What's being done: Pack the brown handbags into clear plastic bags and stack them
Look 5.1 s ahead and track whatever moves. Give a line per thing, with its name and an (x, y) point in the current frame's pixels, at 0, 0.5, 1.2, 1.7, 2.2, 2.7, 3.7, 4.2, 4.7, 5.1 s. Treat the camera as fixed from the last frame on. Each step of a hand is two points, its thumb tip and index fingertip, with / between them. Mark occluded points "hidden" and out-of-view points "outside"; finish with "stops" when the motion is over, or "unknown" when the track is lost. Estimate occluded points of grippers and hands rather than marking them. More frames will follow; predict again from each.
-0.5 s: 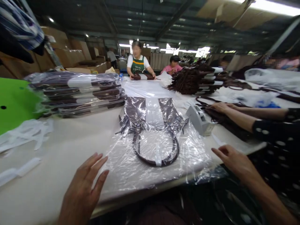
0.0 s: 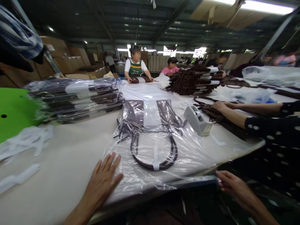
strip of clear tape: hidden hidden hidden hidden hidden hidden hidden hidden (204, 118) (216, 123)
left hand: (119, 173)/(120, 157) (102, 165)/(101, 159) (100, 163)/(98, 161) unknown
right hand: (215, 171)/(216, 176) (168, 138)/(168, 124) (124, 139)/(127, 128) (127, 137)/(128, 127) (135, 132)/(137, 121) (146, 128)/(147, 128) (150, 125)/(149, 126) (196, 113)/(198, 113) (203, 116)/(204, 119) (215, 122)/(216, 123)

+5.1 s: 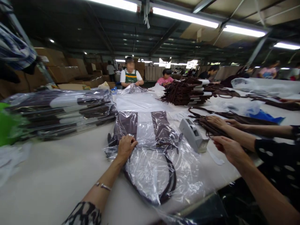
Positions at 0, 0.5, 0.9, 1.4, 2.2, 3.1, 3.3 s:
brown handbags in a clear plastic bag: (146, 139) (146, 141) (143, 138) (143, 138) (146, 139) (137, 139) (133, 141)
strip of clear tape: (211, 139) (196, 146) (140, 139) (141, 144) hidden hidden hidden
left hand: (136, 142)/(134, 143) (136, 143)/(134, 144) (137, 144)/(134, 143) (137, 145)/(135, 144) (136, 143)/(135, 143) (112, 142)/(106, 133) (110, 144)/(107, 131)
right hand: (210, 139)/(212, 140) (195, 146)/(196, 148) (141, 142)/(141, 137) (143, 144)/(148, 138) (163, 136)/(169, 124) (159, 147)/(162, 147) (158, 157)/(161, 156)

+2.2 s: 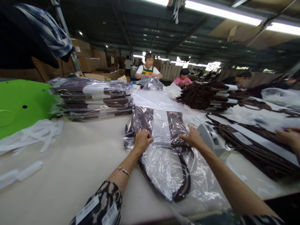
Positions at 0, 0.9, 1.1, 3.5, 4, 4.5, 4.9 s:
brown handbags in a clear plastic bag: (161, 136) (153, 135) (151, 135) (139, 137) (151, 137) (149, 137) (151, 133)
left hand: (151, 139)/(150, 138) (130, 133)/(125, 123) (129, 135)/(127, 122) (138, 188)/(143, 181) (135, 178)/(138, 178) (132, 183)/(129, 177) (124, 173)/(124, 177)
right hand: (178, 137)/(186, 125) (175, 147)/(177, 147) (175, 156)/(176, 156) unknown

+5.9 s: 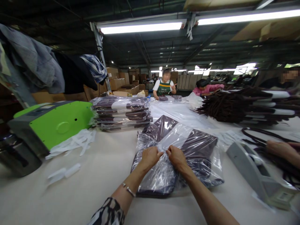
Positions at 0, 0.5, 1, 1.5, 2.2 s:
right hand: (168, 151)/(168, 152) (168, 151)/(169, 151) (176, 152)/(180, 152) (199, 174)/(197, 168) (288, 165)/(288, 172)

